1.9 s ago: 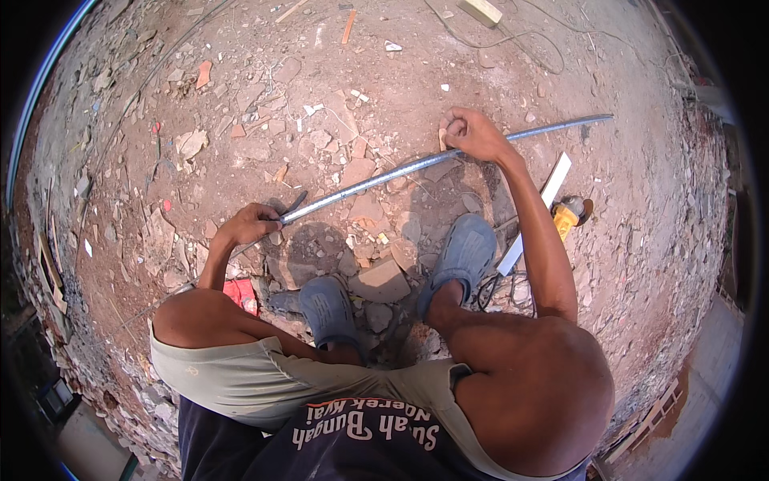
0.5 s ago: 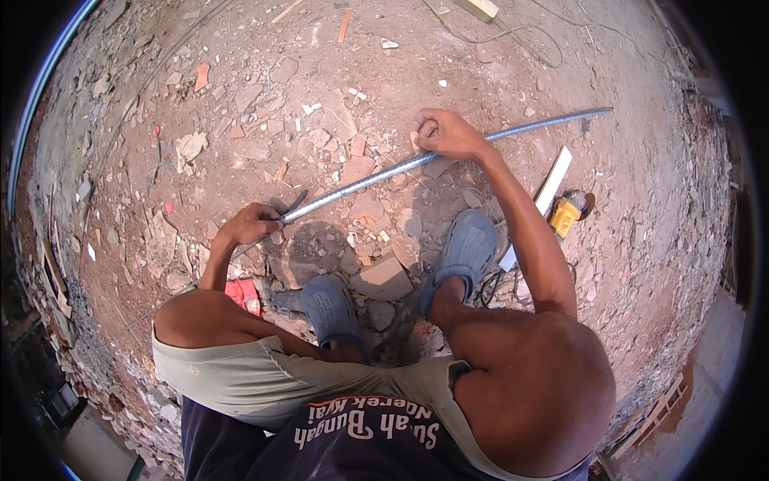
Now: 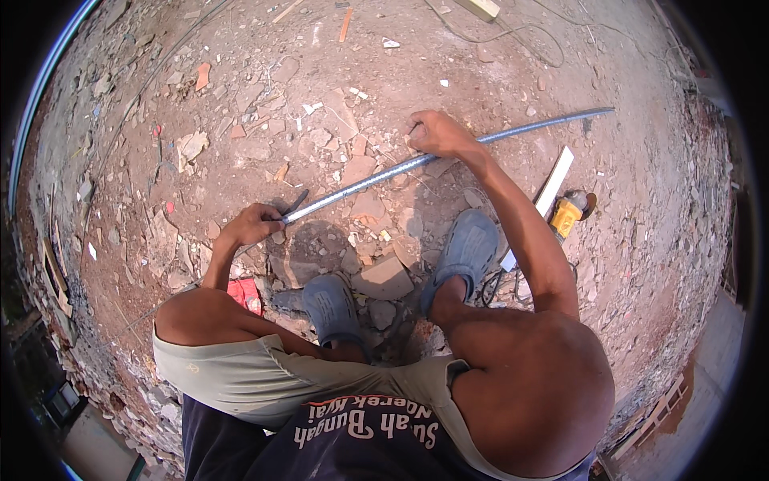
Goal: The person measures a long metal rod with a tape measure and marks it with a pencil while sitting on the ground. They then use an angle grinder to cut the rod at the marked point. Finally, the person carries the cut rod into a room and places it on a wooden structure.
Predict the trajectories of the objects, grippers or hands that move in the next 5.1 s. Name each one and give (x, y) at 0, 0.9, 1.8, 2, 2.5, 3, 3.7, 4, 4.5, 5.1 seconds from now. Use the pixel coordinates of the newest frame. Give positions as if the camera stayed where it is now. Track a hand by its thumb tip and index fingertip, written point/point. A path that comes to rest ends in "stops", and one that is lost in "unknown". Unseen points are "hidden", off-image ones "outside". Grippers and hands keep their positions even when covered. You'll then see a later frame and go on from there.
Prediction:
red and black tape measure: (269, 220) (284, 258) (281, 146) (267, 108) stops
cream double extension socket: (479, 7) (479, 7) (479, 7) (479, 7) (479, 7) (489, 6) (476, 54) (436, 76) (438, 93) (440, 90)
black power plug with cord: hidden hidden (575, 290) (575, 290) (575, 290) (571, 278) (644, 166) (616, 71) (456, 118) (446, 128)
left hand: (281, 227)/(279, 227) (299, 268)/(297, 260) (295, 156)/(273, 118) (275, 122)/(272, 85) (362, 37)/(363, 16) (480, 15)/outside (463, 30)/(479, 70) (436, 64)/(450, 87) (420, 64)/(445, 101) (440, 90)/(443, 92)
right hand: (412, 144)/(413, 131) (554, 168)/(547, 159) (446, 221)/(445, 208) (545, 219)/(554, 211) (549, 292)/(567, 294) (575, 271)/(573, 279) (619, 189)/(621, 172) (623, 124)/(603, 94) (477, 149)/(473, 157) (451, 148)/(461, 154)

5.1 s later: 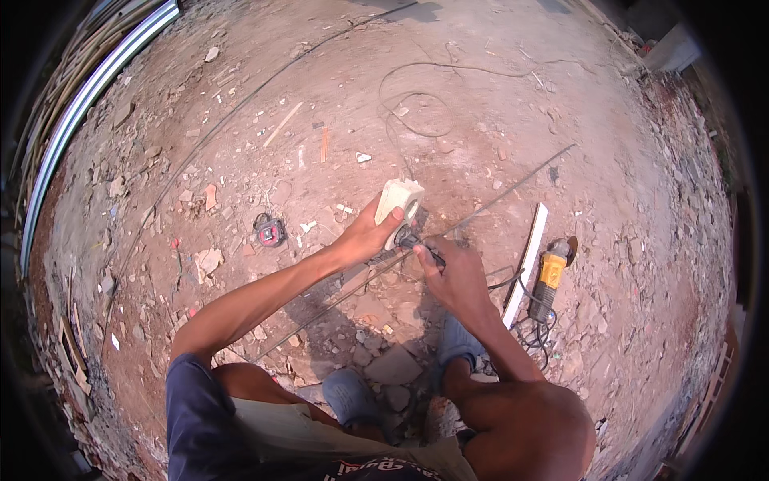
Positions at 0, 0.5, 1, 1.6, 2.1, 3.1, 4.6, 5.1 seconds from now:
cream double extension socket: (399, 207) (405, 206) (396, 208) (382, 203) (407, 210) (503, 273) (545, 416) hidden
black power plug with cord: (408, 238) (414, 235) (409, 243) (405, 239) (410, 238) (450, 296) (532, 419) hidden
left hand: (400, 205)/(408, 200) (411, 217)/(407, 192) (418, 219)/(410, 197) (355, 171)/(407, 184) (401, 208)/(412, 183) (448, 307)/(435, 243) (526, 427)/(541, 410) (404, 178)/(408, 157)
right hand: (419, 250)/(431, 251) (417, 250)/(424, 247) (417, 253)/(419, 254) (413, 253)/(423, 256) (414, 250)/(425, 248) (424, 314)/(425, 298) (559, 402)/(549, 401) (567, 366)/(581, 358)

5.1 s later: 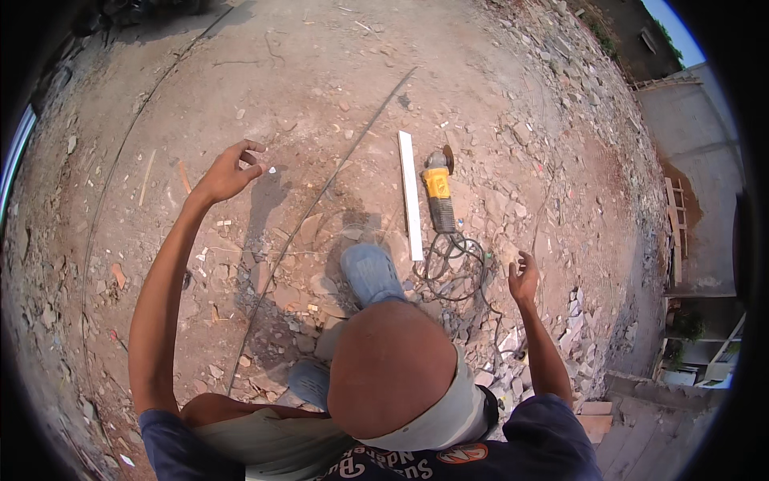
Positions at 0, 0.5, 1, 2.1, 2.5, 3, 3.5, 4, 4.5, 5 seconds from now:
long thin metal rod: (306, 216) (306, 216) (306, 216) (306, 216) (253, 285) (252, 287) (245, 270) (241, 277) stops
yellow angle grinder: (439, 186) (435, 184) (416, 128) (367, 155) (350, 166) (333, 234) (320, 224) (312, 232) stops
left hand: (262, 169)/(260, 150) (212, 278)/(208, 259) (352, 201)/(347, 186) (425, 212)/(392, 191) (275, 292)/(258, 281) (283, 284)/(271, 279) (275, 262)/(272, 263) stops
right hand: (512, 265)/(521, 251) (430, 189)/(448, 185) (466, 115)/(431, 126) (386, 183)/(400, 160) (375, 177)/(381, 174) (364, 242)/(364, 229) (351, 232)/(354, 218) (346, 236)/(346, 223) stops

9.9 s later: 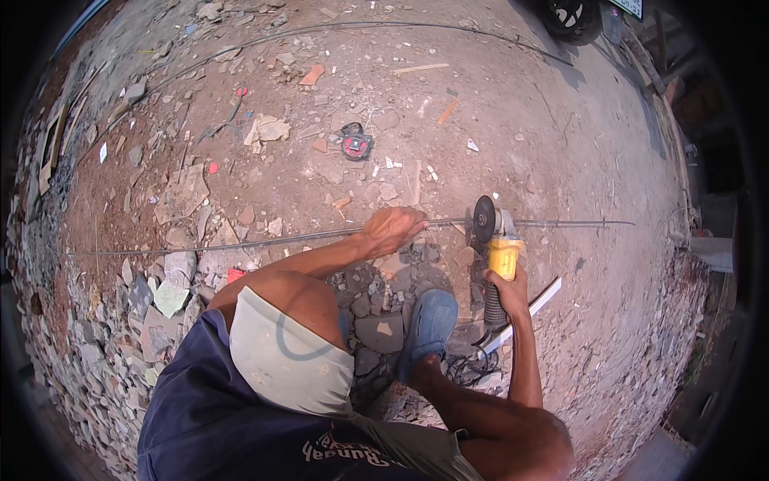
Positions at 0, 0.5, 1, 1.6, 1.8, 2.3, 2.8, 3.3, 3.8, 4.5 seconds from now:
long thin metal rod: (425, 221) (426, 224) (425, 221) (424, 236) (422, 235) (426, 235) (430, 234) (428, 233) (431, 232) (480, 226)
yellow angle grinder: (503, 259) (503, 261) (501, 265) (528, 266) (538, 265) (572, 313) (558, 338) (548, 318) stops
left hand: (428, 226)/(418, 223) (429, 228)/(418, 226) (428, 225)/(421, 220) (423, 240)/(413, 237) (420, 238)/(411, 234) stops
right hand: (486, 273)/(493, 267) (486, 275)/(494, 267) (485, 279)/(491, 270) (509, 275)/(541, 255) (521, 272)/(564, 256) (565, 321)/(564, 308) (547, 340)/(540, 339) (542, 322)/(543, 322) (534, 321)/(542, 326) (531, 230)/(564, 238)

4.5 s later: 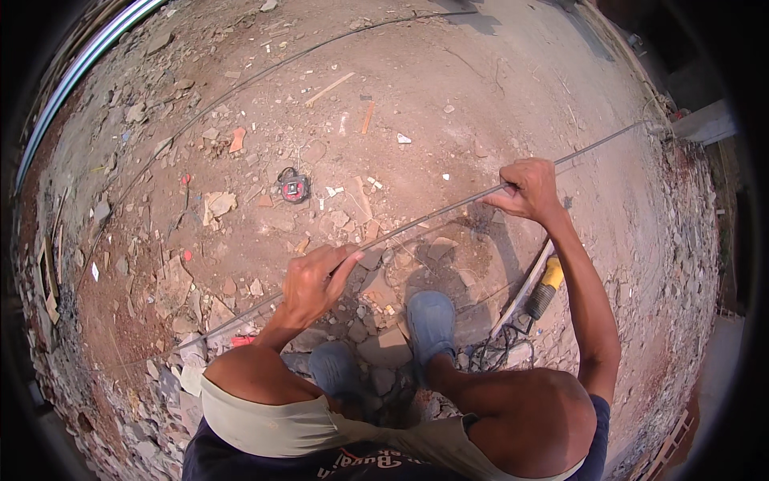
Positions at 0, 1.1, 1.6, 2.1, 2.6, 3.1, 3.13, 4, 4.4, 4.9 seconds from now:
red and black tape measure: (293, 186) (293, 186) (294, 188) (241, 276) hidden hidden hidden hidden hidden hidden
long thin metal rod: (421, 220) (656, 31) (534, 45) (631, 97) (655, 445) hidden hidden hidden hidden (684, 86)
thin metal rod offcut: hidden (266, 246) (189, 357) (189, 357) hidden hidden hidden hidden hidden hidden
left hand: (359, 258)/(355, 250) (321, 218)/(324, 206) (328, 218)/(325, 192) (253, 266)/(237, 250) (196, 427)/(160, 384) (652, 21)/(641, 14) (653, 18)/(642, 12) outside (624, 9)/(613, 3) (655, 31)/(649, 30)
right hand: (480, 200)/(520, 191) outside/(627, 36) (472, 61)/(519, 76) (583, 87)/(587, 121) (670, 420)/(631, 473) unknown

